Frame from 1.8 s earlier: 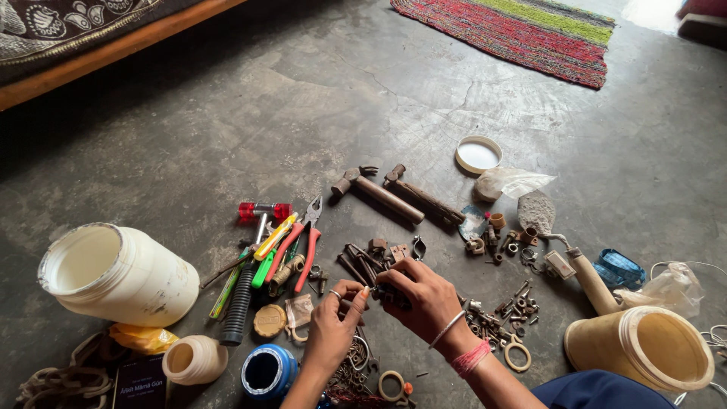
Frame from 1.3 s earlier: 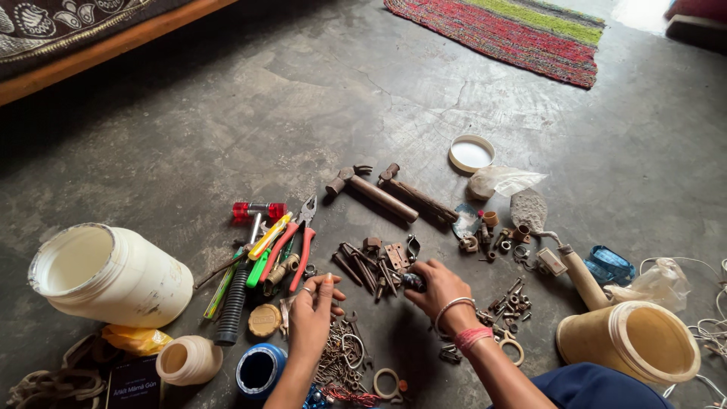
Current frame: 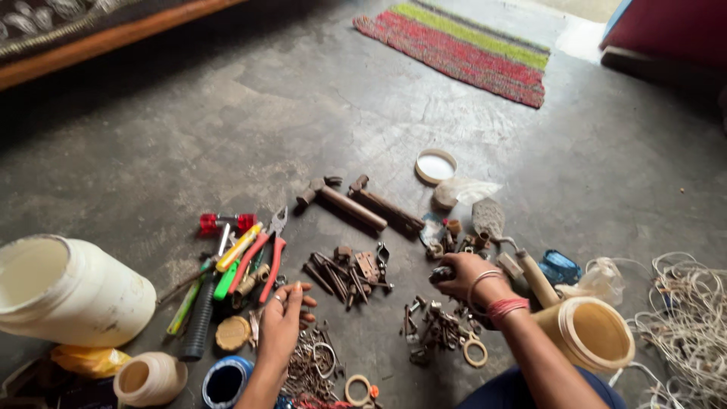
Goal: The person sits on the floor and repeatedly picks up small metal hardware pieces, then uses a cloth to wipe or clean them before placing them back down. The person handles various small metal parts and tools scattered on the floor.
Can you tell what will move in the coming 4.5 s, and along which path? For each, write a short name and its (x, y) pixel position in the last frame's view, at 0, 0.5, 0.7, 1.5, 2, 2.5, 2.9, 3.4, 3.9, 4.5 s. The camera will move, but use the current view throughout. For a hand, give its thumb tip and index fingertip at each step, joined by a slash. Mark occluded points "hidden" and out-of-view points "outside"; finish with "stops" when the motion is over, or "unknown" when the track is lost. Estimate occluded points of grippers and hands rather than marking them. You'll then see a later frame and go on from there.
dark patterned cloth: (444, 276) (438, 310) (434, 308) (383, 318) (378, 326) (384, 322) (405, 279) (338, 295) (346, 278) (335, 297)
small metal fastener: hidden hidden hidden (354, 301) (350, 306) (343, 302) (321, 290) hidden hidden hidden
left hand: (298, 288)/(309, 289) (302, 289)/(314, 292) (306, 290)/(318, 292) (352, 316)/(351, 290) (345, 316)/(349, 293) (338, 308)/(333, 304) (324, 298)/(309, 283) (334, 307)/(321, 289) (323, 302)/(320, 285) (332, 308)/(327, 290)
right hand: (441, 287)/(444, 267) (428, 306)/(428, 285) (426, 302)/(422, 284) (361, 304)/(361, 300) (357, 305)/(356, 300) (365, 284)/(365, 284) (409, 244)/(389, 257) (348, 314)/(330, 283) (351, 288)/(341, 264) (337, 310)/(344, 288)

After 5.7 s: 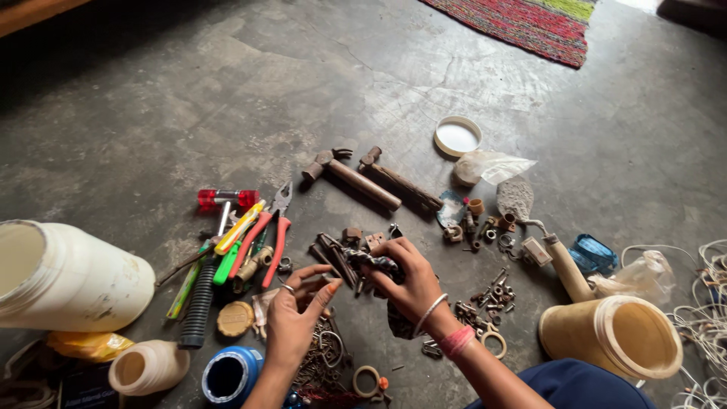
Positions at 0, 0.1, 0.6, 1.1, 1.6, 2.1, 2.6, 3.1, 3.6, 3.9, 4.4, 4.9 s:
dark patterned cloth: (386, 273) (384, 273) (368, 297) (373, 292) (370, 294) (371, 293) (373, 291) (371, 290) (371, 288) (377, 281) (433, 286) (377, 323)
small metal fastener: (336, 279) (338, 281) (331, 278) (345, 289) (339, 290) (348, 290) (343, 286) (343, 283) (345, 283) (340, 278) hidden hidden
left hand: (333, 286)/(327, 268) (333, 286)/(330, 272) (331, 285)/(330, 295) (337, 298)/(342, 284) (335, 293)/(337, 290) (345, 298)/(341, 294) (337, 287)/(344, 301) (339, 288)/(345, 293) (339, 289)/(345, 291) (336, 287)/(333, 283) (326, 283)/(321, 280) (325, 283)/(324, 285)
right hand: (367, 271)/(375, 256) (367, 270)/(369, 252) (350, 305)/(339, 280) (351, 299)/(352, 279) (351, 305)/(346, 281) (353, 301)/(353, 279) (358, 294)/(359, 278) (351, 298)/(356, 277) (354, 291)/(357, 277) (357, 282)/(368, 272) (417, 237)/(411, 250) (350, 315)/(352, 310)

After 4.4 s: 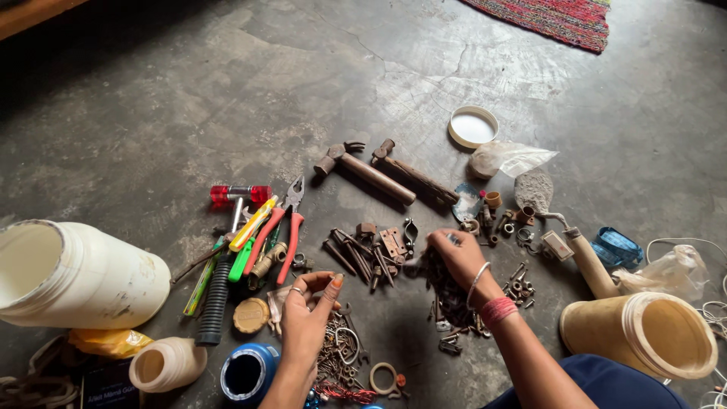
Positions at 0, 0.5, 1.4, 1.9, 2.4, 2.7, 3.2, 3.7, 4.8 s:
dark patterned cloth: (446, 284) (390, 323) (392, 297) (397, 291) (399, 292) (398, 290) (541, 266) (503, 312) (482, 309)
left hand: (338, 282)/(333, 279) (337, 282)/(336, 284) (329, 280)/(341, 279) (319, 276)/(334, 279) (320, 278)/(336, 280) (318, 273)/(334, 274) (319, 258)/(337, 257) (325, 270)/(339, 270) (327, 268)/(339, 265)
right hand: (429, 235)/(424, 247) (363, 315)/(365, 309) (369, 296)/(366, 258) (378, 291)/(386, 246) (378, 293)/(387, 247) (380, 292)/(383, 251) (514, 278)/(515, 269) (476, 305)/(484, 293) (469, 296)/(472, 279)

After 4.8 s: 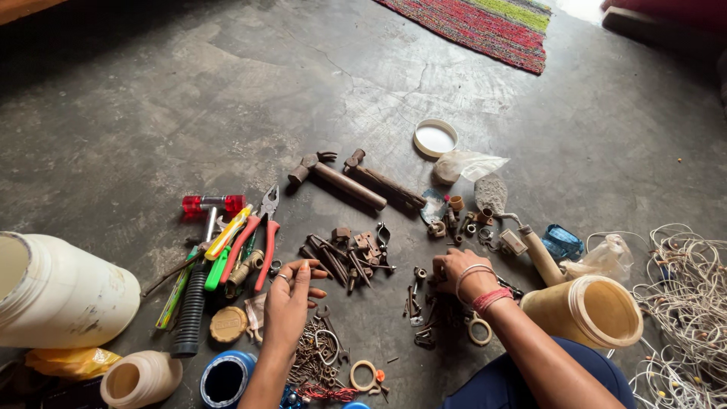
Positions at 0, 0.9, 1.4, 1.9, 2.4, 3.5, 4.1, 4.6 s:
dark patterned cloth: (452, 301) (373, 300) (366, 296) (393, 293) (381, 292) (358, 294) (365, 291) (368, 278)
small silver metal piece: hidden (341, 295) (332, 301) (329, 279) (328, 276) (332, 287) (338, 280) (326, 275)
left hand: (305, 267)/(316, 265) (334, 301)/(337, 290) (335, 308)/(342, 305) (334, 283)/(338, 272) (321, 282)/(332, 279) (328, 292)/(341, 303) (334, 285)/(348, 297) (325, 278)/(334, 288)
right hand: (440, 289)/(442, 274) (347, 290)/(351, 287) (344, 300)/(348, 287) (377, 253)/(373, 255) (367, 260)/(364, 263) (341, 298)/(348, 282) (344, 287)/(356, 283) (353, 278)/(354, 260)

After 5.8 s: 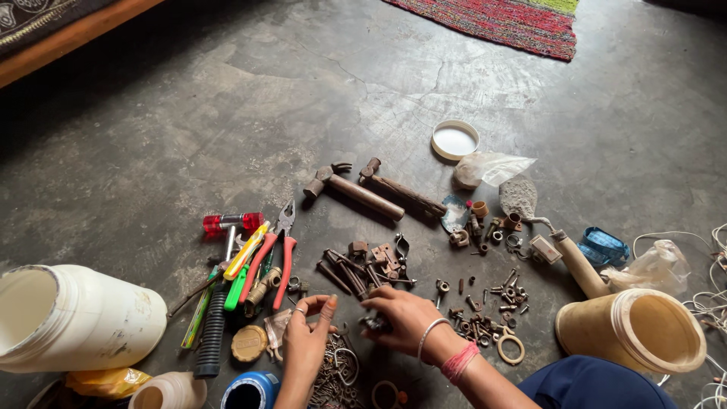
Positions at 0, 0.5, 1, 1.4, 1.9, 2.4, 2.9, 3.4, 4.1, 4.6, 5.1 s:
dark patterned cloth: (376, 322) (418, 270) (447, 306) (393, 294) (386, 301) (381, 298) (379, 303) (375, 310) (404, 303) (379, 337) (382, 319)
silver metal nut: hidden hidden hidden (361, 296) (356, 302) (360, 296) (336, 288) (350, 306) (350, 300) (348, 309) (346, 318)
left hand: (333, 301)/(328, 305) (324, 298)/(331, 299) (326, 301)/(337, 302) (355, 306)/(358, 299) (349, 300)/(359, 298) (354, 303)/(360, 304) (329, 295)/(334, 278) (347, 310)/(352, 312) (356, 305)/(347, 287) (354, 318)/(350, 300) (349, 325)/(348, 306)
right hand: (366, 336)/(365, 305) (398, 278)/(411, 257) (436, 296)/(440, 280) (374, 304)/(369, 289) (365, 313)/(366, 296) (367, 306)/(369, 288) (364, 307)/(361, 289) (355, 317)/(358, 297) (393, 260)/(394, 261) (363, 296)/(351, 306) (356, 317)/(359, 322)

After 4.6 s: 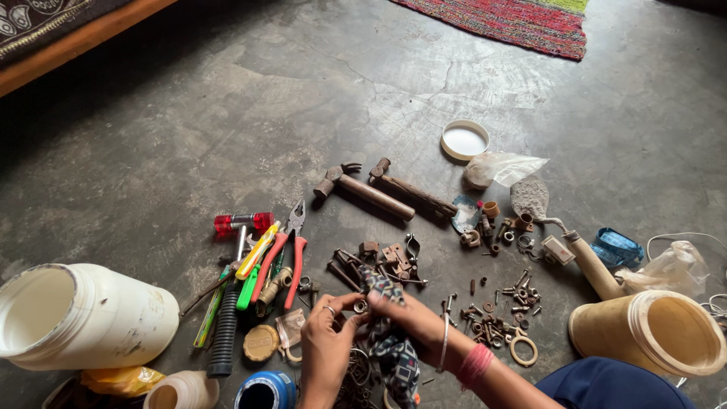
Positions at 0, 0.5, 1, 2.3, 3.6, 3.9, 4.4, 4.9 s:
dark patterned cloth: (390, 335) (393, 318) (372, 316) (376, 324) (523, 322) (458, 282) (429, 307) (382, 314)
silver metal nut: (359, 307) (357, 316) (345, 311) (358, 307) (360, 326) (361, 325) hidden hidden
left hand: (365, 316)/(361, 298) (360, 323)/(359, 304) (346, 314)/(344, 299) (357, 307)/(358, 304) (365, 328)/(367, 322) (366, 326)/(367, 320) (402, 340)/(397, 301) (366, 322)/(370, 310)
right hand: (375, 293)/(362, 304) (367, 315)/(370, 320) (374, 339)/(374, 315) (379, 345)/(373, 293) (458, 325)/(450, 317) (458, 298)/(463, 274) (413, 322)/(412, 297) (375, 335)/(374, 297)

